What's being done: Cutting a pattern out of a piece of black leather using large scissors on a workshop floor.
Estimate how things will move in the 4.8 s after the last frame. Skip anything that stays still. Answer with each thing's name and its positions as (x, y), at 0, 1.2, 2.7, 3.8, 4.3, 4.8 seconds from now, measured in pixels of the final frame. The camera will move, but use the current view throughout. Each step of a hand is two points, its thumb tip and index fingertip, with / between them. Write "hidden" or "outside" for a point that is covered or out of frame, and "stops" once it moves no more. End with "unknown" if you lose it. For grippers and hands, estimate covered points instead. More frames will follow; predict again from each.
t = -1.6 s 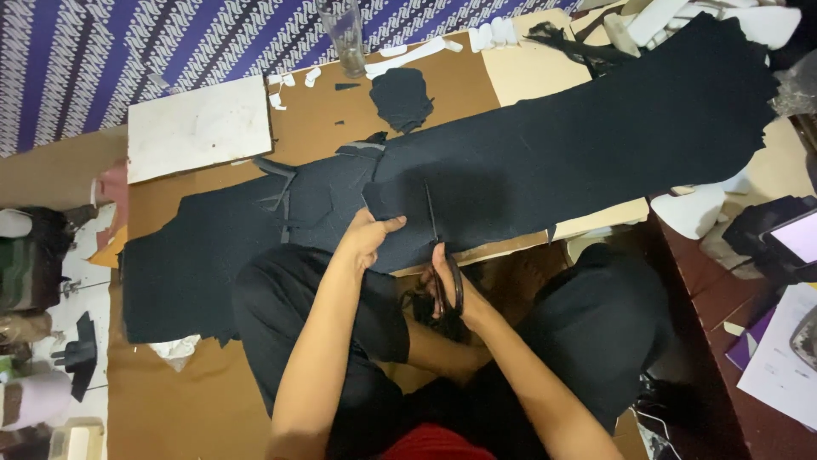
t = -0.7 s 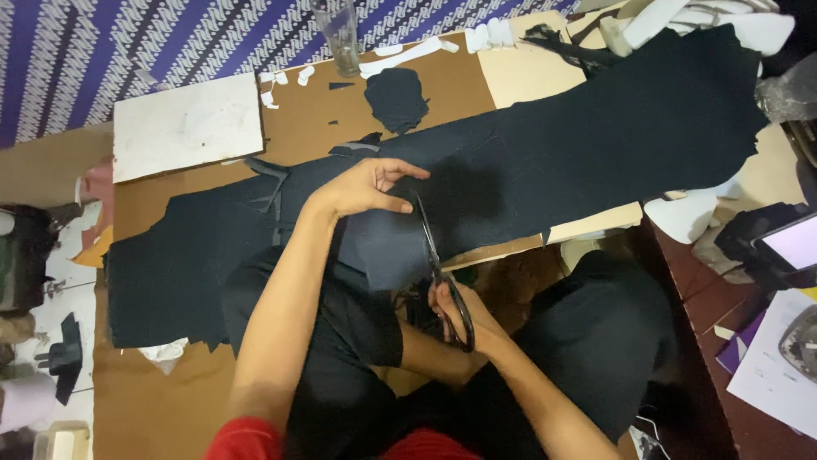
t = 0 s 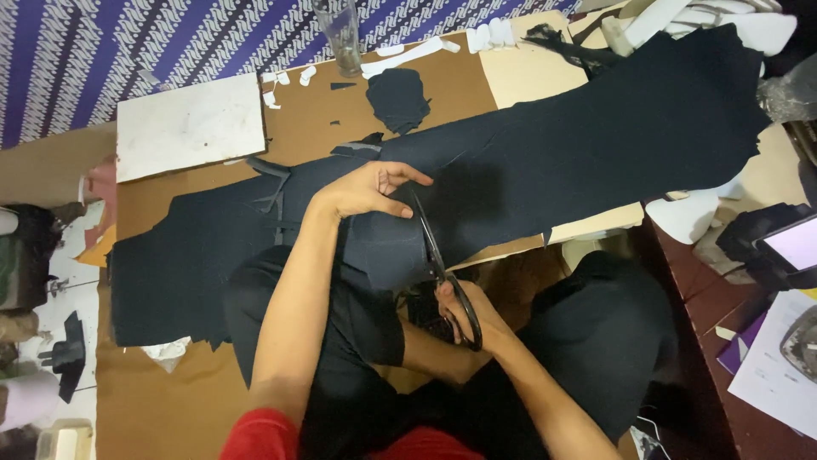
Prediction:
large black-handled scissors: (440, 266) (444, 263) (537, 204) (452, 250) stops
rounded black leather pattern piece: (393, 236) (394, 237) (447, 217) (422, 185) stops
left hand: (413, 213)/(431, 176) (410, 217)/(428, 184) (451, 212)/(450, 183) (445, 202)/(435, 159) stops
right hand: (440, 280)/(443, 311) (434, 277)/(447, 304) (503, 206)/(512, 221) (442, 266)/(434, 281) (441, 267)/(439, 283) (441, 264)/(442, 286)

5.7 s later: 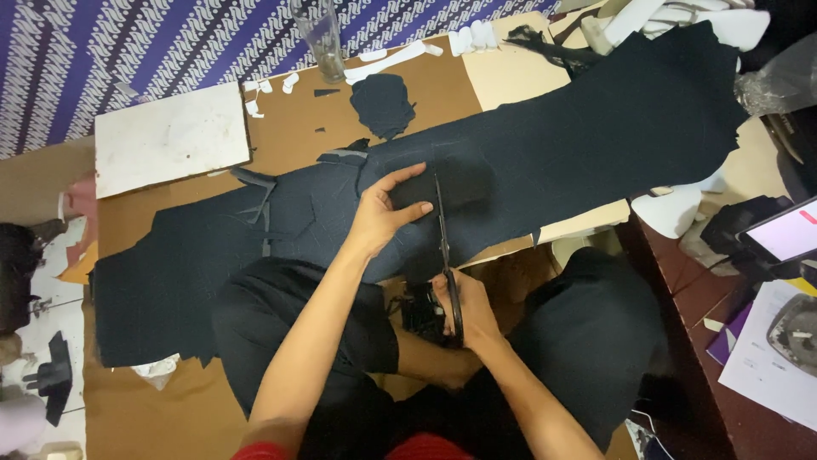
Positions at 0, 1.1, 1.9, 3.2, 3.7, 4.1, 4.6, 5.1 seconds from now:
large black-handled scissors: (446, 253) (444, 249) (453, 247) (456, 242) (456, 242) (452, 235) (451, 233) (447, 244)
angular black leather piece: (465, 181) (465, 188) (471, 195) (478, 204) (469, 214) stops
left hand: (434, 210)/(425, 169) (431, 205)/(420, 163) (436, 214)/(429, 171) (430, 229)/(420, 153) (409, 207)/(389, 140) (419, 193)/(411, 170) (419, 196)/(416, 180) (409, 198)/(408, 175)
right hand: (433, 271)/(433, 296) (430, 269)/(431, 287) (444, 263)/(446, 296) (458, 258)/(443, 282) (455, 255)/(442, 285) (447, 252)/(438, 279) (449, 253)/(433, 276) (442, 261)/(439, 290)

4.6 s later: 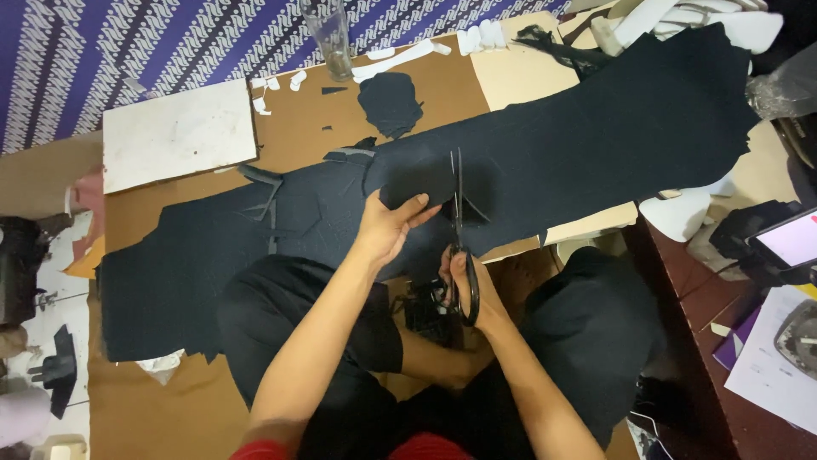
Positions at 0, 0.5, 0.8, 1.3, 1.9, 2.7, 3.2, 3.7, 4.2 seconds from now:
large black-handled scissors: (458, 233) (454, 243) (453, 242) (451, 244) (458, 234) (505, 193) (444, 235) stops
rounded black leather pattern piece: (415, 181) (411, 180) (409, 179) (408, 179) (413, 187) (442, 213) (399, 181) (405, 183) (405, 183)
left hand: (427, 195)/(424, 179) (417, 197)/(417, 173) (417, 195)/(416, 170) (415, 198)/(416, 173) (414, 198)/(409, 176) (455, 212)/(457, 188) (423, 185)/(409, 160) (433, 193)/(422, 165) (433, 193)/(422, 165)
right hand: (457, 252)/(440, 275) (450, 261)/(446, 290) (445, 263)/(448, 293) (439, 263)/(448, 294) (446, 252)/(456, 283) (456, 213)/(472, 211) (434, 252)/(422, 259) (437, 247)/(424, 256) (441, 250)/(430, 272)

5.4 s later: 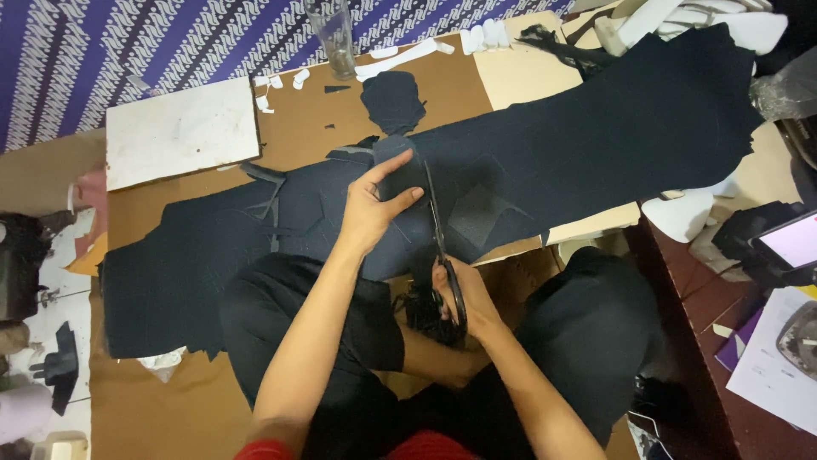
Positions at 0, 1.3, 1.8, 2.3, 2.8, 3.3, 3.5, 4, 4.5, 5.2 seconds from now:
large black-handled scissors: (440, 243) (448, 242) (451, 238) (489, 219) (524, 207) (446, 248) (445, 244) (448, 244) stops
rounded black leather pattern piece: (400, 172) (412, 182) (419, 189) (434, 210) (437, 222) (406, 196) (408, 196) (410, 194) stops
left hand: (421, 191)/(407, 152) (433, 204)/(420, 156) (441, 210)/(429, 164) (420, 222)/(419, 202) (447, 219)/(446, 199) (419, 186)/(416, 173) (422, 197)/(419, 187) (427, 195)/(424, 184) (428, 197)/(424, 186) (429, 203)/(423, 192)
right hand: (433, 263)/(436, 288) (433, 259)/(439, 289) (434, 254)/(441, 289) (453, 233)/(448, 249) (466, 214)/(480, 217) (438, 266)/(427, 275) (438, 258)/(429, 275) (442, 256)/(434, 273) (437, 260)/(440, 285) (437, 258)/(442, 284)

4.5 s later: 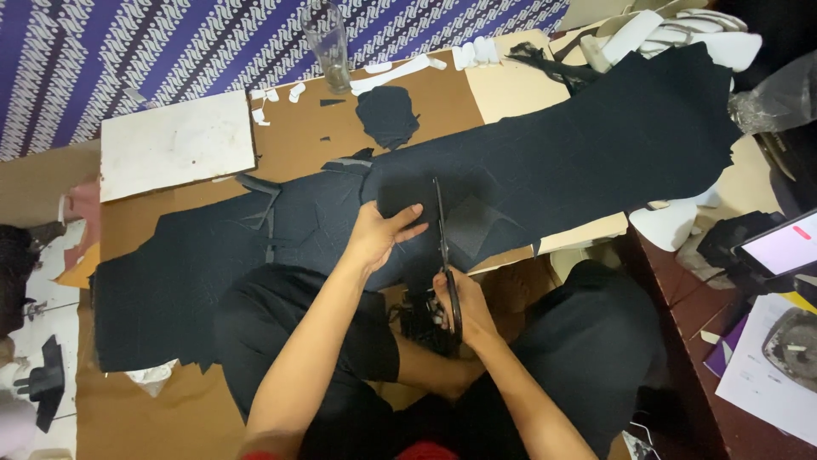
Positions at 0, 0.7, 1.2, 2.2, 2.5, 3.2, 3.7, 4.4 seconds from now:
large black-handled scissors: (444, 253) (447, 253) (465, 230) (496, 224) (525, 221) (525, 223) (560, 224) (524, 200)
rounded black leather pattern piece: (406, 204) (409, 206) (421, 220) (387, 115) stops
left hand: (423, 207)/(418, 196) (423, 213)/(417, 202) (428, 233)/(423, 211) (380, 127)/(370, 143) (479, 237)/(450, 206) (456, 271)/(467, 222) (426, 213)/(422, 204) (456, 213)/(460, 200)
right hand: (432, 270)/(435, 294) (432, 268)/(437, 294) (449, 245)/(448, 274) (469, 235)/(478, 245) (494, 235)/(498, 245) (477, 226)/(498, 234) (502, 229)/(523, 232) (459, 212)/(487, 215)

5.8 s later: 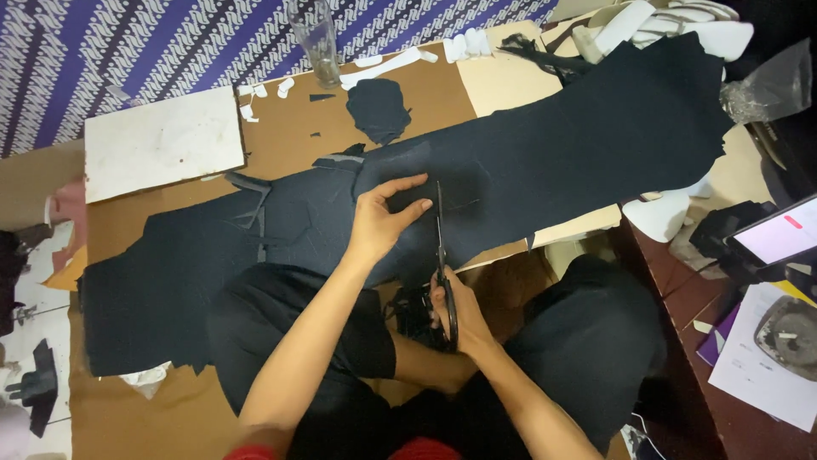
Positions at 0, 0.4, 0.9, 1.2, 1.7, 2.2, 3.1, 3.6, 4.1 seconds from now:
large black-handled scissors: (442, 258) (442, 258) (442, 257) (441, 257) (448, 255) (449, 253) (460, 246) stops
angular black leather piece: (408, 185) (409, 184) (407, 181) (406, 181) (420, 207) (421, 208) (430, 221) stops
left hand: (431, 205)/(425, 179) (432, 205)/(425, 180) (432, 204)/(425, 179) (431, 204)/(424, 179) (440, 214)/(433, 183) (441, 215)/(434, 183) (452, 226)/(445, 187) (451, 225)/(444, 186) (450, 233)/(451, 187)
right hand: (434, 284)/(428, 293) (430, 279)/(429, 296) (425, 280)/(430, 300) (424, 281)/(430, 303) (433, 275)/(435, 293) (433, 272)/(434, 296) (452, 267)/(443, 278) (444, 266)/(444, 287) (464, 255)/(444, 255)

